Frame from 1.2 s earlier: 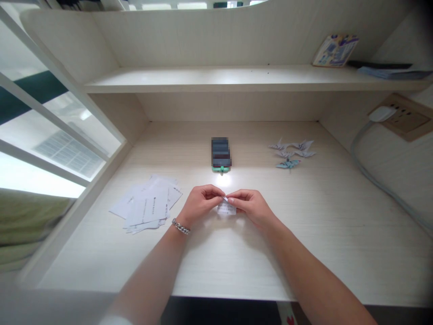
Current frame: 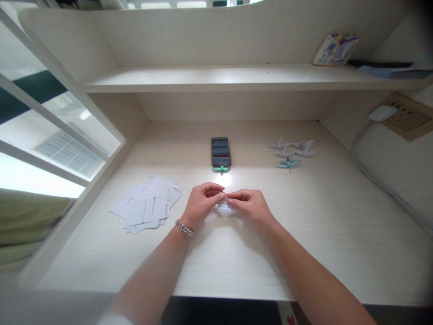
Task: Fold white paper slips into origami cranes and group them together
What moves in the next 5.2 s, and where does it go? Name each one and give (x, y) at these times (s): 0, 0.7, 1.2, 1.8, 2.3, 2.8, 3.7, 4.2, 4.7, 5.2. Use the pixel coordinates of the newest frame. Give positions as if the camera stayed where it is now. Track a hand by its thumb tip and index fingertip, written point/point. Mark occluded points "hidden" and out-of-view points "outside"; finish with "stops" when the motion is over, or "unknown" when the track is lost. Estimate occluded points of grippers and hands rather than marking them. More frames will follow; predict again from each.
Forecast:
folded white printed paper slip: (225, 206) (225, 206) (224, 206) (224, 207) (223, 207) (224, 206) (222, 205) (221, 200) stops
left hand: (226, 196)/(224, 190) (226, 196)/(224, 189) (226, 196)/(224, 189) (225, 195)/(223, 187) (227, 198)/(222, 187) (225, 195)/(224, 187) (224, 194)/(216, 186) (224, 193)/(217, 185) (225, 191)/(215, 182) (224, 191)/(214, 182)
right hand: (228, 202)/(226, 197) (228, 201)/(226, 199) (228, 202)/(227, 200) (226, 202)/(227, 199) (226, 202)/(226, 198) (227, 200)/(227, 201) (227, 201)/(227, 207) (227, 202)/(226, 203) (227, 199)/(228, 200) (232, 194)/(229, 199)

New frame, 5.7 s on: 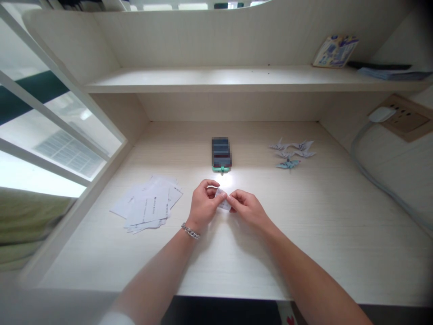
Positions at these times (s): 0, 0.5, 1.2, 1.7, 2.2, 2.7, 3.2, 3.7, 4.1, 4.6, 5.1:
folded white printed paper slip: (224, 200) (224, 202) (223, 204) (226, 205) (230, 204) (227, 188) (228, 201) (228, 202) stops
left hand: (227, 195)/(218, 186) (224, 192)/(218, 183) (221, 190)/(211, 182) (226, 197)/(223, 192) (214, 192)/(212, 187) (229, 194)/(229, 194) (232, 200)/(230, 198) (232, 200)/(232, 196) (230, 200)/(231, 199) (230, 202)/(231, 205) (229, 202)/(230, 204)
right hand: (228, 198)/(230, 205) (229, 199)/(230, 206) (234, 204)/(233, 208) (230, 200)/(230, 204) (236, 198)/(237, 203) (232, 194)/(231, 196) (235, 198)/(233, 199) (235, 198)/(233, 198) (237, 199)/(233, 195) (238, 199)/(233, 196) (241, 198)/(234, 195)

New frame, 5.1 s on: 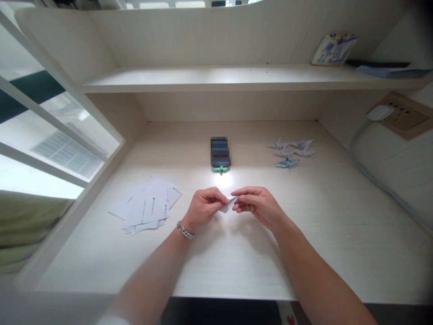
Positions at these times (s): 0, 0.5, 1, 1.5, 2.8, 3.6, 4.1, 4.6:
left hand: (228, 202)/(229, 204) (229, 203)/(231, 206) (230, 204)/(231, 205) (229, 204)/(232, 203) (228, 197)/(226, 191) (224, 194)/(221, 189) (224, 196)/(222, 191) (226, 198)/(227, 192)
right hand: (240, 198)/(233, 195) (234, 200)/(231, 200) (233, 199)/(232, 201) (232, 200)/(230, 202) (232, 194)/(231, 198) (234, 192)/(233, 202) (233, 194)/(230, 200) (231, 201)/(231, 205)

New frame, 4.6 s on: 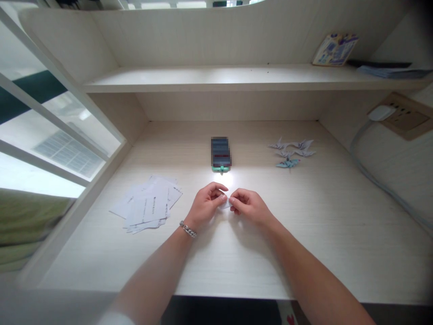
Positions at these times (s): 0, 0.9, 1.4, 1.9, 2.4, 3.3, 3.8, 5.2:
folded white printed paper slip: (226, 203) (228, 204) (223, 195) (227, 213) (241, 201) (228, 197) (231, 192) (229, 194)
left hand: (227, 197)/(227, 191) (228, 199)/(229, 202) (220, 190)/(220, 193) (230, 203)/(231, 208) (224, 203)/(226, 206) (226, 194)/(226, 197) (229, 198)/(232, 190) (227, 190)/(228, 194)
right hand: (231, 200)/(231, 205) (235, 203)/(234, 207) (233, 195)/(231, 196) (233, 200)/(233, 204) (246, 190)/(246, 195) (237, 193)/(235, 196) (236, 191)/(232, 192) (233, 190)/(233, 194)

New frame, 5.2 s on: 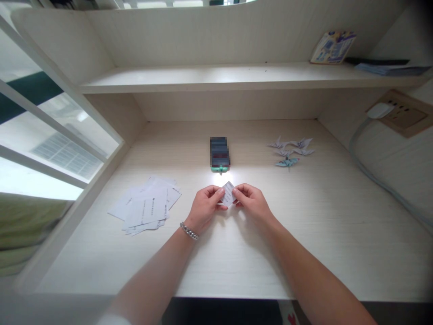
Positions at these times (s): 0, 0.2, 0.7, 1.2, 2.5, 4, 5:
left hand: (226, 190)/(227, 194) (228, 192)/(229, 195) (226, 189)/(227, 194) (223, 187)/(225, 191) (226, 198)/(230, 183) (231, 196)/(227, 187) (225, 190)/(226, 188)
right hand: (233, 190)/(232, 193) (235, 190)/(234, 192) (237, 190)/(233, 188) (230, 197)/(229, 193) (237, 185)/(225, 191) (235, 191)/(235, 197) (227, 195)/(225, 200)

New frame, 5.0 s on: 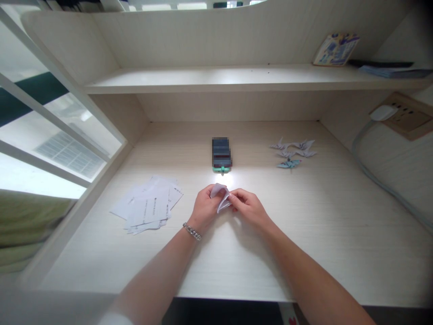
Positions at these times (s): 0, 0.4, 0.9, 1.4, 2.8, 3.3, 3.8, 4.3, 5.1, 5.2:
folded white printed paper slip: (222, 197) (222, 198) (225, 202) (228, 202) (228, 203) (229, 204) (229, 205) (229, 203) (226, 200) (226, 200)
left hand: (227, 191)/(228, 189) (227, 192)/(228, 190) (228, 197)/(231, 191) (228, 200)/(231, 190) (231, 203)/(232, 206) (232, 205)/(232, 211) (231, 208)/(232, 213) (230, 203)/(232, 207) (228, 199)/(230, 187) (228, 200)/(230, 188)
right hand: (229, 196)/(227, 201) (229, 196)/(227, 196) (229, 199)/(227, 195) (232, 197)/(229, 195) (231, 198)/(228, 195) (233, 196)/(230, 195) (233, 195)/(234, 194) (233, 194)/(233, 191) (234, 199)/(228, 193) (234, 200)/(227, 193)

